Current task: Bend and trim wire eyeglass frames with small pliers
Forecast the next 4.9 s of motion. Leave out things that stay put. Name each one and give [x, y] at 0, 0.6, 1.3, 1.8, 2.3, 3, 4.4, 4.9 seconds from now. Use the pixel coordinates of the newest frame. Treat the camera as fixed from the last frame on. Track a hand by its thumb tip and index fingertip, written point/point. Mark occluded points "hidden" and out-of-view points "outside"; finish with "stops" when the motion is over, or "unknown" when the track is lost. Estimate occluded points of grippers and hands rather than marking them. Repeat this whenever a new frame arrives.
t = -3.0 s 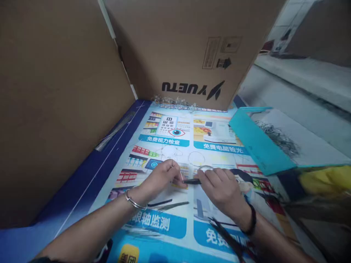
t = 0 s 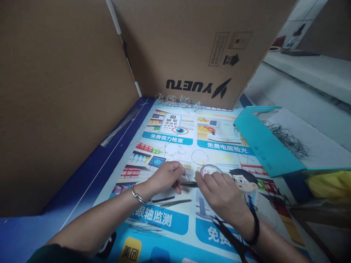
short thin silver wire piece: [185, 177] [186, 178] [186, 180] [193, 184] [173, 171] [167, 174] hidden hidden
short thin silver wire piece: hidden hidden hidden hidden hidden hidden [181, 162] [182, 169]
left hand: [187, 170]/[185, 176] [189, 171]/[184, 179] [186, 172]/[184, 177] [187, 187]/[190, 185] [172, 166]/[170, 171] [149, 156]/[148, 158] [176, 164]/[181, 163] [182, 163]/[182, 168]
right hand: [203, 182]/[196, 174] [200, 184]/[194, 175] [201, 185]/[198, 183] [200, 189]/[201, 193] [199, 182]/[196, 177] stops

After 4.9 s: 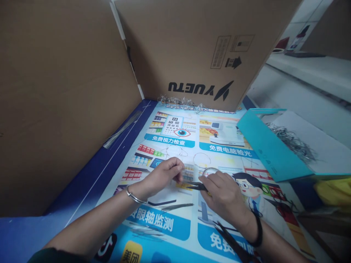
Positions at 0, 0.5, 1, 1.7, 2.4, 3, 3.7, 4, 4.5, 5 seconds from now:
short thin silver wire piece: [184, 172] [187, 175] [187, 177] [187, 177] [187, 177] [186, 178] [184, 176] [188, 179] [186, 174] [187, 180]
left hand: [184, 166]/[184, 171] [183, 163]/[182, 171] [184, 165]/[180, 172] [184, 171]/[181, 174] [186, 171]/[181, 173] [186, 166]/[182, 174] [185, 165]/[182, 172] [188, 174]/[188, 177] [187, 177]/[192, 176] [189, 174]/[186, 178]
right hand: [204, 184]/[200, 180] [204, 183]/[201, 177] [208, 181]/[204, 174] [208, 182]/[203, 175] [207, 182]/[202, 175] [208, 182]/[202, 175] [208, 181]/[203, 176] [208, 187]/[208, 190] [206, 189]/[208, 191] [204, 186]/[199, 178]

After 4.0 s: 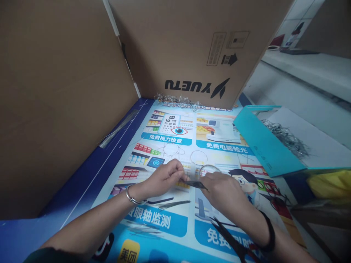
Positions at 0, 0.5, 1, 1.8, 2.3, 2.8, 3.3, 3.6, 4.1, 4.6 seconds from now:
small dark pliers with yellow handles: [197, 185] [198, 184] [190, 185] [191, 186] [190, 185] [191, 184] [191, 184] [191, 185] [196, 189] [195, 184]
short thin silver wire piece: [184, 177] [183, 172] [183, 177] [184, 178] [186, 178] [186, 178] [183, 178] [186, 178] [191, 182] [186, 177]
left hand: [184, 171]/[184, 175] [184, 175]/[188, 174] [186, 171]/[183, 176] [184, 170]/[178, 175] [186, 172]/[182, 178] [186, 170]/[184, 176] [186, 169]/[184, 176] [185, 172]/[184, 179] [185, 188]/[190, 189] [182, 179]/[187, 178]
right hand: [205, 184]/[205, 187] [202, 186]/[205, 188] [200, 183]/[195, 175] [202, 183]/[196, 175] [200, 182]/[194, 175] [200, 182]/[195, 174] [200, 182]/[195, 175] [200, 184]/[196, 179] [201, 191]/[200, 192] [200, 185]/[198, 183]

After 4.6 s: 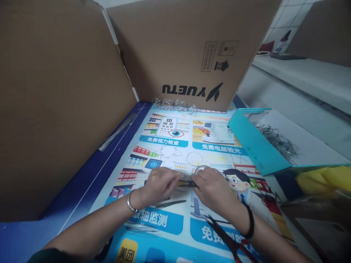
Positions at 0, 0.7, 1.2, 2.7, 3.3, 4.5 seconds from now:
small dark pliers with yellow handles: [190, 183] [220, 160] [213, 164] [214, 164] [213, 163] [211, 163]
short thin silver wire piece: [182, 178] [163, 176] stops
left hand: [177, 178]/[181, 178] [156, 167]/[157, 172] [156, 166]/[155, 170] [155, 166]/[154, 169] stops
right hand: [195, 184]/[193, 182] [214, 160]/[213, 152] [208, 165]/[210, 156] [209, 165]/[208, 160] stops

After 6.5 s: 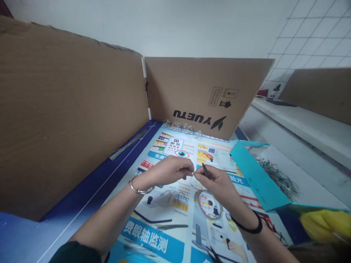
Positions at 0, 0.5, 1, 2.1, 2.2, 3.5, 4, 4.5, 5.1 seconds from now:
small dark pliers with yellow handles: [207, 172] [205, 173] [206, 166] [206, 166] [206, 167] [205, 168] [206, 168] [204, 170] [195, 163]
short thin silver wire piece: [193, 174] [193, 173] [182, 163] [171, 162] [170, 162] [176, 163] [177, 163] stops
left hand: [189, 172]/[193, 177] [192, 173]/[192, 177] [180, 163]/[180, 167] [170, 163]/[167, 162] [170, 162]/[167, 163] [176, 162]/[176, 161] [178, 164]/[177, 161] [179, 165]/[177, 163] [180, 164]/[178, 164]
right hand: [196, 175]/[196, 179] [195, 174]/[196, 178] [202, 168]/[206, 174] [202, 168]/[203, 173] [202, 169]/[203, 173] [200, 169]/[201, 173] [201, 168]/[202, 172] [199, 170]/[200, 174] [192, 165]/[194, 169]

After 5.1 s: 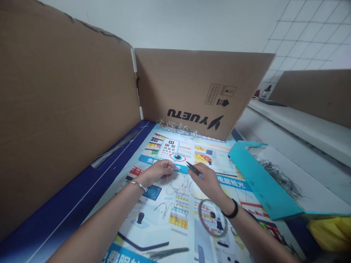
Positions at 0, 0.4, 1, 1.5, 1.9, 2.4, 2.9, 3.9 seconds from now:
small dark pliers with yellow handles: [194, 169] [193, 169] [190, 171] [192, 171] [194, 172] [195, 171] [199, 165] [205, 162]
short thin silver wire piece: [176, 167] [179, 168] [180, 169] [181, 171] [181, 170] [180, 172] [186, 171] [184, 169]

